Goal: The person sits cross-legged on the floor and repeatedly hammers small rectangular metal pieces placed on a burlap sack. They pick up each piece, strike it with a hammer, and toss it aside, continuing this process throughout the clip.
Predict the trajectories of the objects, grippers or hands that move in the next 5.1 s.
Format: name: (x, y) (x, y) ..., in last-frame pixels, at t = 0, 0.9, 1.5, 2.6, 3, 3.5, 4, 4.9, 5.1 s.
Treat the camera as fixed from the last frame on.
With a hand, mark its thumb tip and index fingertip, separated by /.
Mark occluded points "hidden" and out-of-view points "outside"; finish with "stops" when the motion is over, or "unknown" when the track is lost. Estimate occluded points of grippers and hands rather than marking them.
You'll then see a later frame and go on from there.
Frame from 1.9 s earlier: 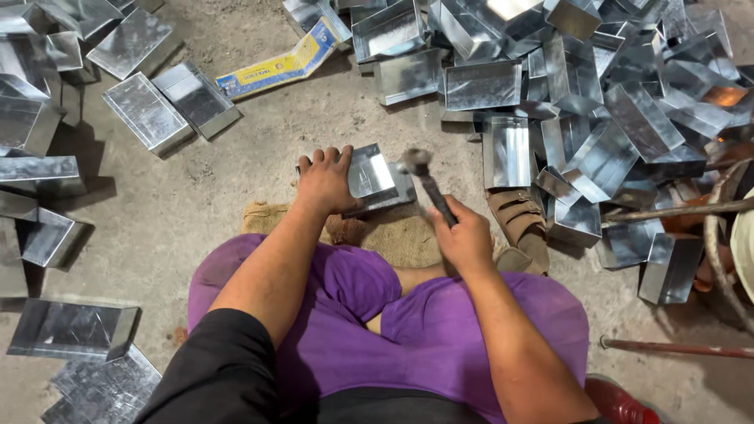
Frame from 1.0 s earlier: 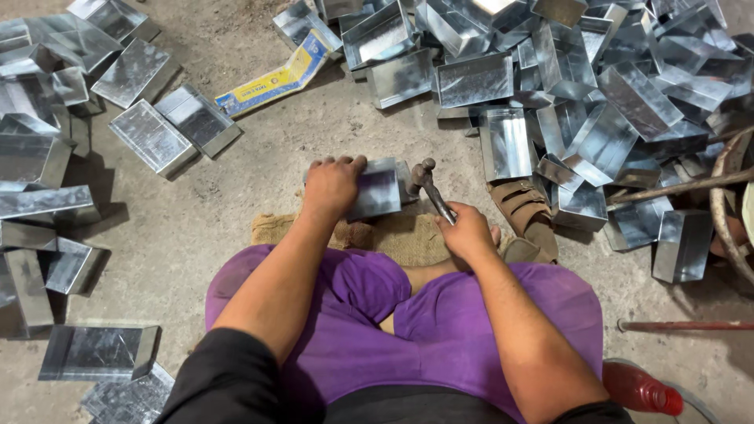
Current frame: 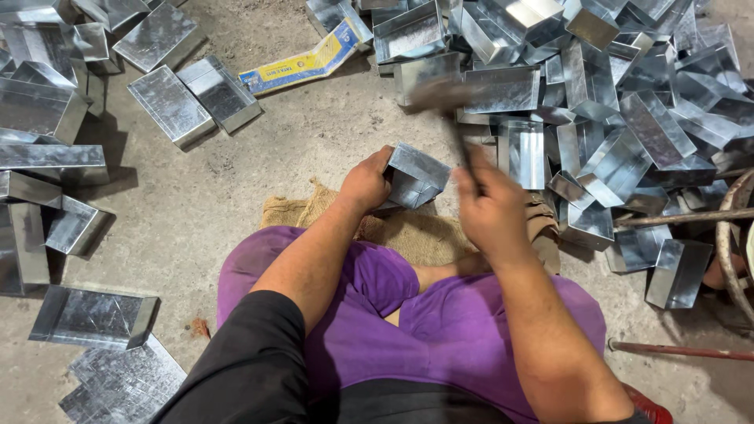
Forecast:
ball-peen hammer: (459, 144) (460, 190) (474, 183) (505, 187) (488, 204) (489, 202) (720, 282) (489, 196) (535, 198)
rectangular sheet-metal tray: (412, 179) (378, 173) (385, 174) (404, 170) (377, 189) (390, 170) (399, 160) (401, 157) (382, 182)
left hand: (383, 175)/(394, 153) (387, 163)/(393, 160) (399, 172)/(397, 159) (381, 166)/(380, 147) (378, 179)/(377, 164) (396, 207)/(387, 131) (400, 197)/(379, 129) (403, 197)/(379, 127) (385, 196)/(365, 137)
right hand: (457, 173)/(468, 147) (467, 210)/(473, 195) (470, 205)/(475, 191) (498, 207)/(509, 186) (481, 217)/(490, 198) (482, 218)/(493, 195) (742, 278)/(715, 260) (483, 227)/(496, 202) (526, 230)/(551, 201)

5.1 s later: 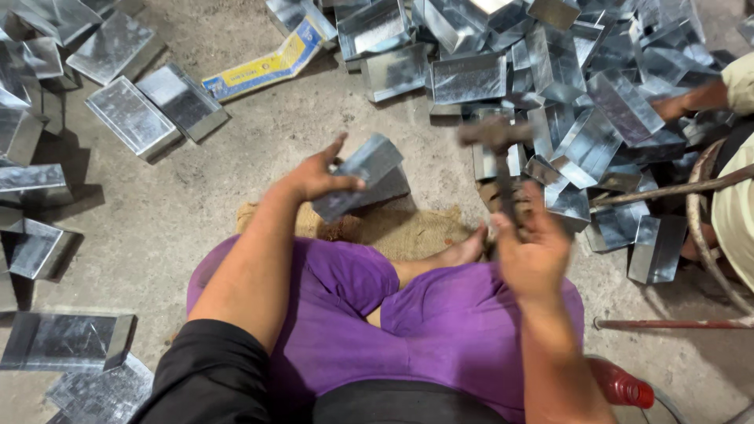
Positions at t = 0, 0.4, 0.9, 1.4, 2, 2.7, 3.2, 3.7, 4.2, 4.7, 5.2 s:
ball-peen hammer: (505, 183) (487, 175) (465, 180) (440, 182) (428, 185) (441, 176) (446, 178) (448, 178) (447, 170) (444, 177) (653, 219)
rectangular sheet-metal tray: (357, 177) (341, 183) (344, 171) (340, 169) (344, 167) (350, 175) (343, 172) (346, 171) (353, 180) (353, 179) (334, 185)
left hand: (360, 191)/(337, 132) (347, 183)/(319, 152) (342, 201)/(335, 138) (369, 163)/(342, 136) (358, 172)/(354, 136) (357, 185)/(361, 142) (366, 208)/(345, 139) (357, 207)/(353, 139) (356, 217)/(366, 152) (356, 214)/(357, 149) (342, 172)/(315, 158)
right hand: (499, 216)/(522, 184) (467, 201)/(477, 193) (454, 192)/(469, 171) (435, 201)/(446, 177) (431, 211)/(437, 186) (435, 196)/(445, 176) (440, 194)/(450, 176) (444, 199)/(454, 187) (442, 199)/(453, 186) (442, 201)/(455, 179) (533, 203)/(550, 185)

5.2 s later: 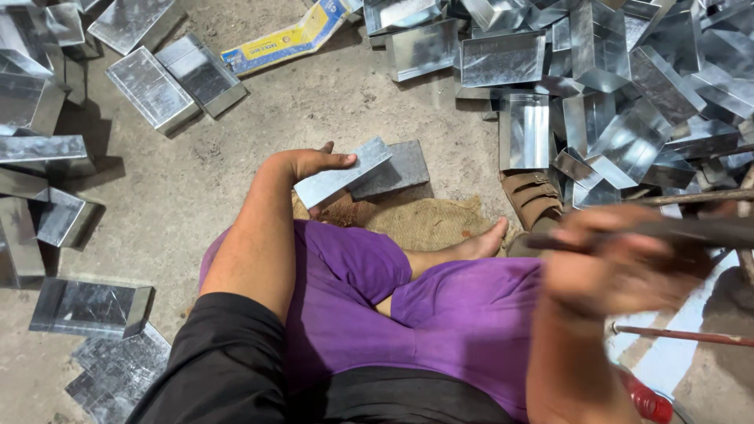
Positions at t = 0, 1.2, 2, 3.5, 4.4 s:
ball-peen hammer: (689, 233) (443, 183) (546, 150) (417, 137) (457, 176)
rectangular sheet-metal tray: (343, 174) (364, 170) (403, 158) (405, 152) (365, 140)
left hand: (351, 161)/(325, 145) (357, 153)/(348, 144) (377, 164)/(373, 127) (382, 161)/(378, 130) (338, 143)/(337, 137)
right hand: (553, 207)/(574, 188) (442, 208)/(452, 197) (533, 195)/(556, 170) (426, 177)/(433, 145) (459, 207)/(469, 184)

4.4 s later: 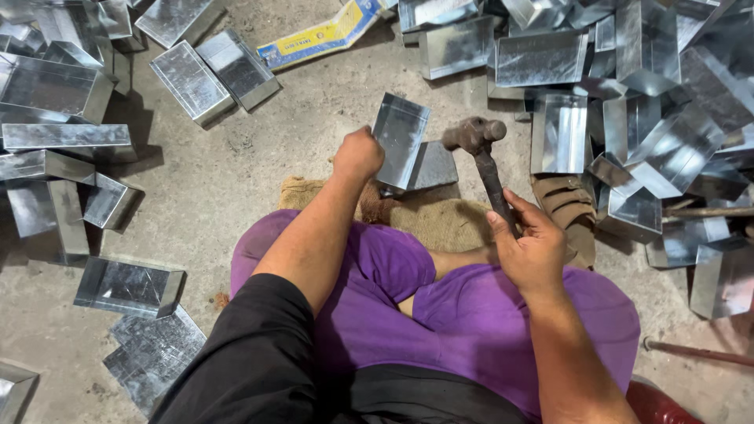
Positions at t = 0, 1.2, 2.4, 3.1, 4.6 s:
ball-peen hammer: (492, 184) (453, 208) (469, 205) (472, 193) (464, 171)
rectangular sheet-metal tray: (130, 289) (130, 289) (130, 289) (152, 262) (379, 151)
left hand: (370, 143)/(369, 137) (371, 137)/(365, 123) (173, 245)/(161, 240) (187, 247)/(173, 246) (374, 187)/(377, 120)
right hand: (493, 216)/(505, 192) (448, 223)/(458, 205) (456, 221)/(467, 195) (458, 204)/(461, 206) (465, 210)/(470, 196)

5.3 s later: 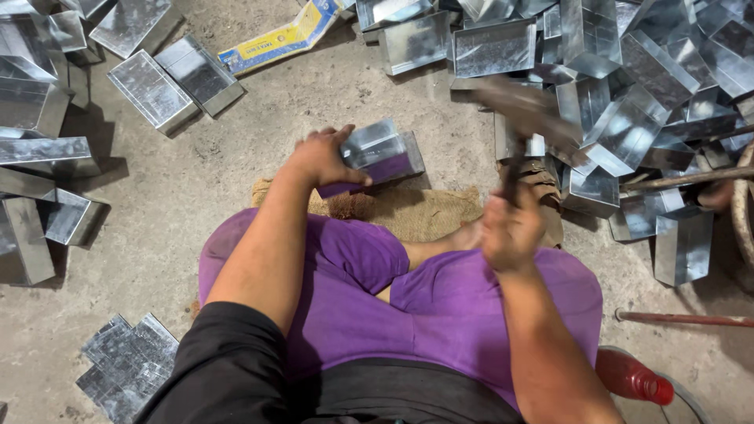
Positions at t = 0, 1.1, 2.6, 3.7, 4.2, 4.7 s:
ball-peen hammer: (515, 165) (433, 159) (686, 189) (417, 123) (487, 186) (467, 183)
rectangular sheet-metal tray: (359, 158) (351, 162) (384, 144) (382, 140) (374, 157) (375, 179)
left hand: (364, 186)/(347, 122) (355, 163)/(330, 136) (365, 149)/(358, 112) (362, 143)/(356, 118) (363, 139)/(347, 126) (371, 154)/(360, 145)
right hand: (496, 202)/(492, 195) (442, 195)/(446, 202) (621, 184)/(673, 155) (431, 176)/(441, 138) (480, 202)/(489, 189) (462, 206)/(471, 187)

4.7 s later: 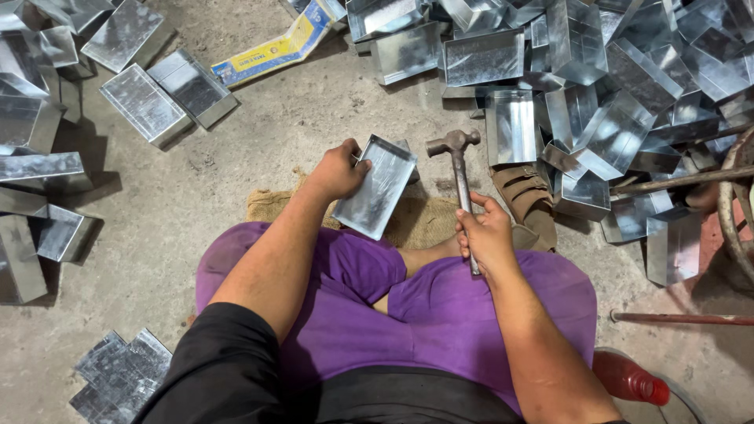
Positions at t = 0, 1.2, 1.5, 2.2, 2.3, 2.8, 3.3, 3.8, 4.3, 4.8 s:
ball-peen hammer: (463, 191) (406, 192) (417, 192) (661, 145) (699, 210) (467, 161) (499, 152) (695, 214) (428, 122) (489, 125)
rectangular sheet-metal tray: (375, 186) (351, 146) (353, 145) (393, 152) (394, 151) (349, 160) (356, 160) (399, 153) (401, 155) (351, 159)
left hand: (369, 162)/(358, 154) (332, 145)/(325, 140) (333, 137)/(326, 143) (364, 155)/(366, 126) (363, 153)/(372, 121) (368, 150)/(372, 144) (370, 152)/(374, 146) (372, 153)/(371, 137) (371, 153)/(373, 135) (361, 152)/(370, 147)
right hand: (459, 213)/(467, 195) (423, 227)/(423, 209) (432, 226)/(434, 208) (580, 207)/(609, 203) (619, 221)/(682, 221) (456, 203)/(470, 183) (488, 211)/(508, 185) (621, 207)/(645, 201) (440, 186)/(450, 155) (490, 198)/(506, 168)

